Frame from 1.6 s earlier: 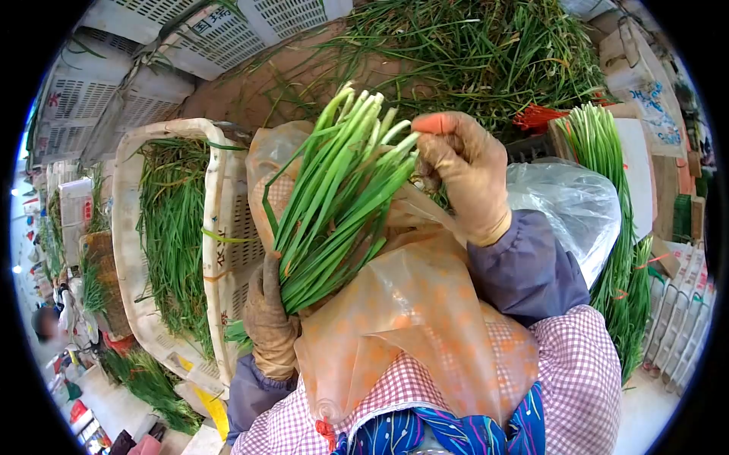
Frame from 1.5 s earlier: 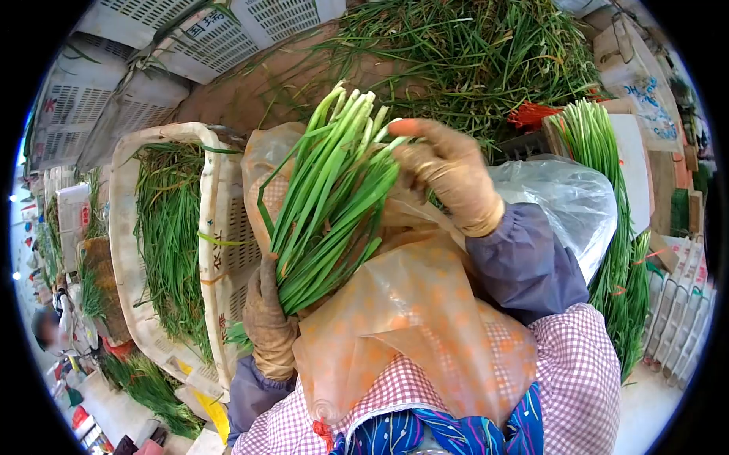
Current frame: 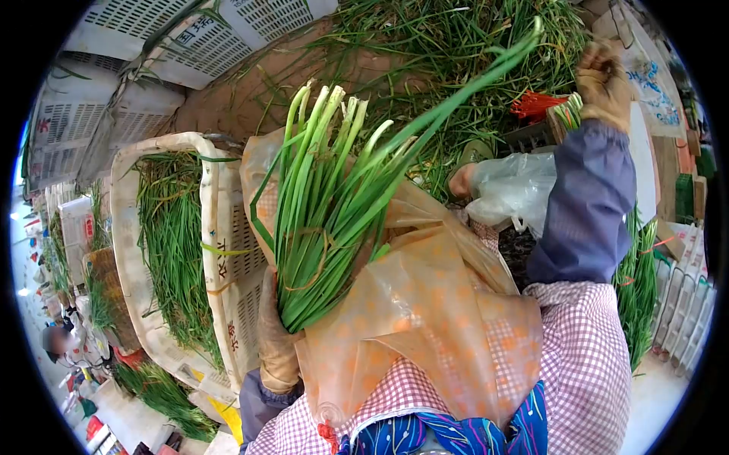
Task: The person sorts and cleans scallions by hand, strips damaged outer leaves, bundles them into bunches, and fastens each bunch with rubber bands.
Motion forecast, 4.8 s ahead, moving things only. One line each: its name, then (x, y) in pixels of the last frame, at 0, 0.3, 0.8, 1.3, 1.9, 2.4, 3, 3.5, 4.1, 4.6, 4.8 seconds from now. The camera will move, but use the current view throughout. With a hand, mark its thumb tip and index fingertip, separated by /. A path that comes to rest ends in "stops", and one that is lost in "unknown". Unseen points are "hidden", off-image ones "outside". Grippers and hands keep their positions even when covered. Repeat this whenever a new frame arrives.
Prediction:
bunch of green scallions: (323, 210) (327, 210) (322, 211) (280, 220) (274, 227) (259, 218) hidden hidden (248, 220) (249, 220) (254, 216)
left hand: (316, 312)/(267, 269) (314, 306)/(267, 268) (306, 305)/(265, 271) (290, 322)/(259, 297) (267, 375)/(242, 355) (300, 338)/(282, 307) unknown
right hand: (619, 49)/(610, 42) (504, 28)/(500, 19) (551, 21)/(547, 22) (441, 82)/(440, 82) (382, 136)/(363, 143) (377, 162)/(357, 145) (376, 189)/(371, 184) (374, 169)/(373, 174) (413, 111)/(411, 109) (439, 84)/(433, 78) (343, 138)/(339, 150)

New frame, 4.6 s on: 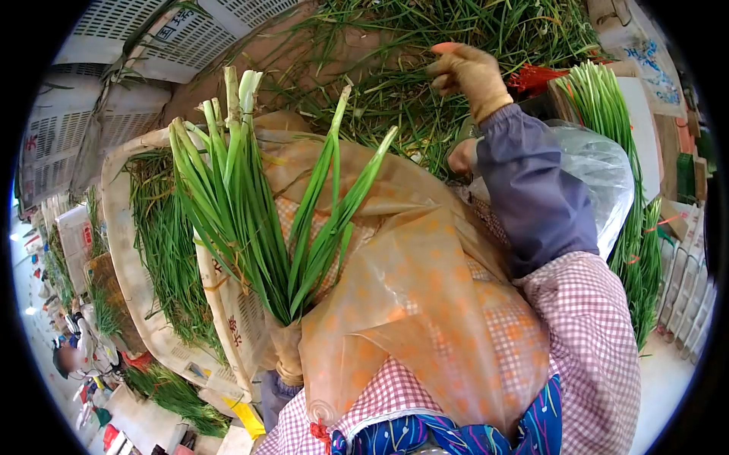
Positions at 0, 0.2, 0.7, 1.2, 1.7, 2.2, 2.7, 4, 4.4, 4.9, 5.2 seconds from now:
bunch of green scallions: (241, 210) (246, 207) (251, 204) (248, 210) (259, 210) (267, 207) (268, 203) (266, 204) (270, 200) (269, 197) (269, 206)
bunch of cleaned scallions: hidden hidden hidden hidden hidden hidden hidden hidden hidden (418, 151) (397, 182)
left hand: (301, 310)/(276, 289) (303, 309)/(277, 287) (303, 307)/(277, 285) (306, 309)/(278, 287) (316, 305)/(277, 278) (315, 308)/(287, 280) (319, 308)/(281, 280) (315, 297)/(283, 276) (316, 297)/(285, 275) (305, 306)/(284, 276) (307, 299)/(271, 264)
right hand: (434, 56)/(427, 50) (333, 116)/(330, 129) (389, 147)/(386, 154) (392, 129)/(375, 141) (361, 111)/(349, 127) (343, 107)/(335, 134) (427, 7)/(417, 8) outside/(511, 7) (371, 91)/(377, 108) (353, 90)/(351, 107) (326, 151)/(316, 160)

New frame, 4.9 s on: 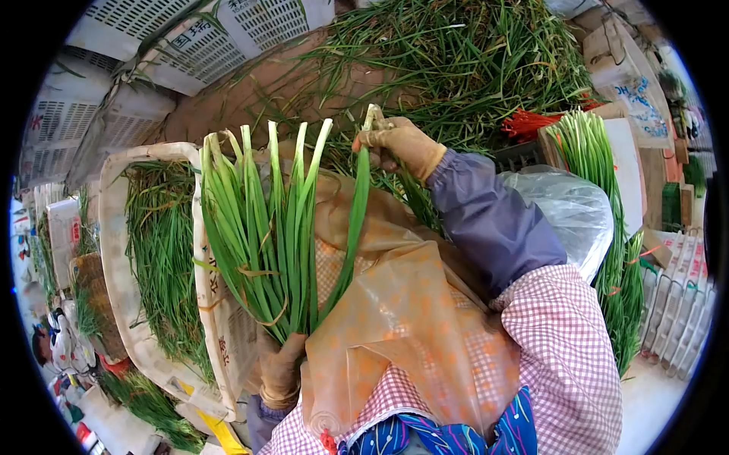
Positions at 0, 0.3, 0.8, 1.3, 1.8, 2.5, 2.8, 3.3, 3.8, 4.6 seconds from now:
bunch of cleaned scallions: (416, 196) (400, 227) hidden hidden hidden hidden hidden (419, 192) (387, 191) (388, 221)
left hand: (303, 333)/(283, 303) (307, 326)/(272, 291) (322, 316)/(279, 286) (316, 281)/(242, 250) (331, 265)/(310, 248) (325, 263)/(307, 255) (326, 262)/(305, 253) (333, 266)/(309, 256) (298, 273)/(286, 253) (303, 266)/(293, 261)
right hand: (361, 133)/(358, 149) (339, 194)/(328, 201) (329, 204)/(323, 189) (330, 236)/(317, 226) (333, 241)/(338, 240) (330, 210)/(329, 206) (331, 205)/(334, 204) (336, 224)/(338, 208) (318, 245)/(324, 238) (303, 263)/(308, 258)

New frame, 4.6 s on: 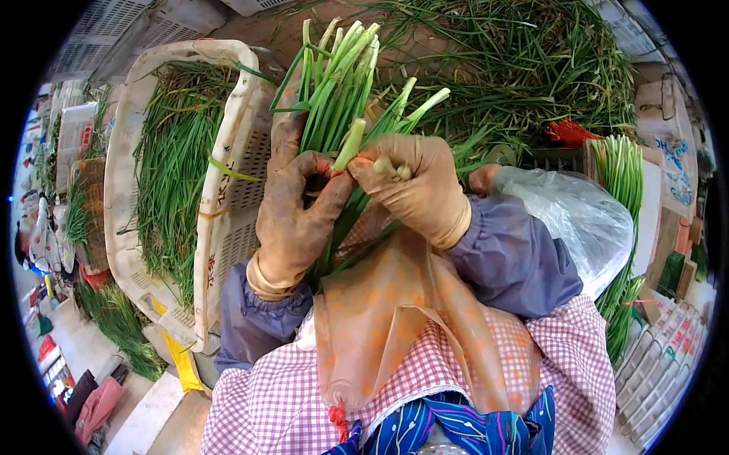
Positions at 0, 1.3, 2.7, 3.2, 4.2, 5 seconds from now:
bunch of cleaned scallions: (456, 154) (480, 152) (546, 108) (453, 166) (498, 142) (440, 155)
left hand: (346, 179)/(331, 175) (353, 181)/(334, 183) (349, 184)/(338, 167) (335, 177)/(336, 165) (343, 174)/(342, 160) (382, 166)/(375, 136)
right hand: (351, 171)/(355, 171) (394, 131)/(382, 110) (663, 107)/(646, 83) (434, 94)/(424, 98) (470, 67)/(463, 73) (411, 82)/(403, 88)

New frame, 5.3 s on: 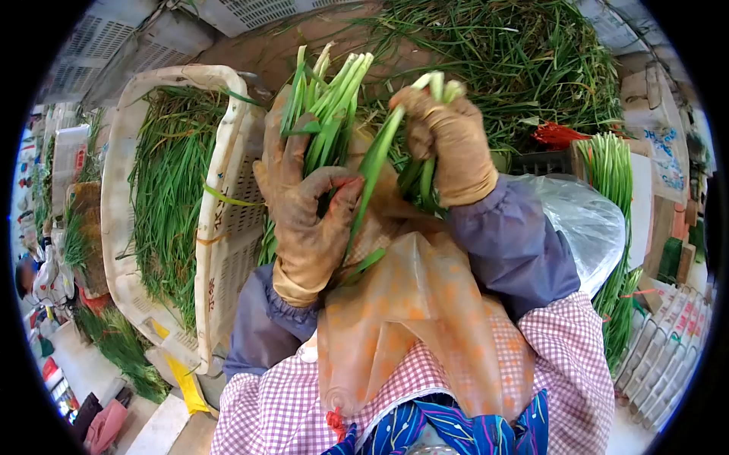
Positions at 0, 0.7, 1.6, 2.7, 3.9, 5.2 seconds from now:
bunch of green scallions: (322, 148) (322, 155) (344, 168) (370, 185) (359, 178) (362, 189)
bunch of cleaned scallions: (421, 171) (467, 157) (472, 167) (524, 117) (568, 100) (469, 182)
left hand: (350, 183)/(342, 174) (284, 166)/(279, 166) (360, 151)/(381, 148) (398, 210)/(398, 172) (375, 188)/(387, 157) (371, 170)/(391, 173)
right hand: (406, 95)/(399, 102) (417, 90)/(410, 82) (439, 101)/(420, 107) (441, 141)/(444, 131) (473, 74)/(470, 66) (438, 135)/(432, 137)

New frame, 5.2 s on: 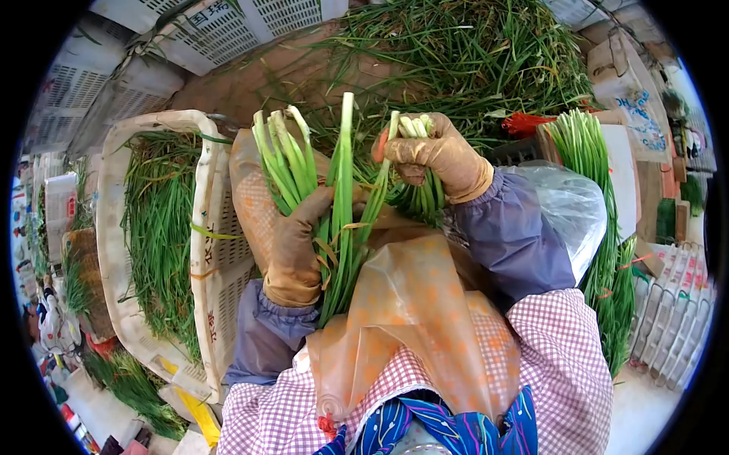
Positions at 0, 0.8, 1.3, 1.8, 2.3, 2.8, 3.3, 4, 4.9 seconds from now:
bunch of green scallions: (325, 210) (318, 204) (296, 199) (289, 206) (316, 205) (304, 210) (326, 200) (315, 211) (320, 207)
bunch of cleaned scallions: (421, 188) (431, 149) (480, 83) (442, 127) (403, 176) (440, 142) (400, 183) (463, 153) (467, 155)
left hand: (330, 192)/(350, 191) (326, 193)/(331, 180) (300, 190)/(321, 173) (290, 189)/(322, 174) (313, 186)/(350, 176) (307, 183)/(327, 171) (338, 190)/(335, 170) (325, 197)/(314, 176) (329, 187)/(325, 180)
right hand: (385, 149)/(380, 152) (414, 80)/(404, 71) (543, 12)/(542, 10) (429, 29)/(429, 29) (344, 131)/(342, 121) (438, 61)/(432, 58) (341, 145)/(342, 141) (428, 93)/(428, 81) (435, 85)/(446, 59)

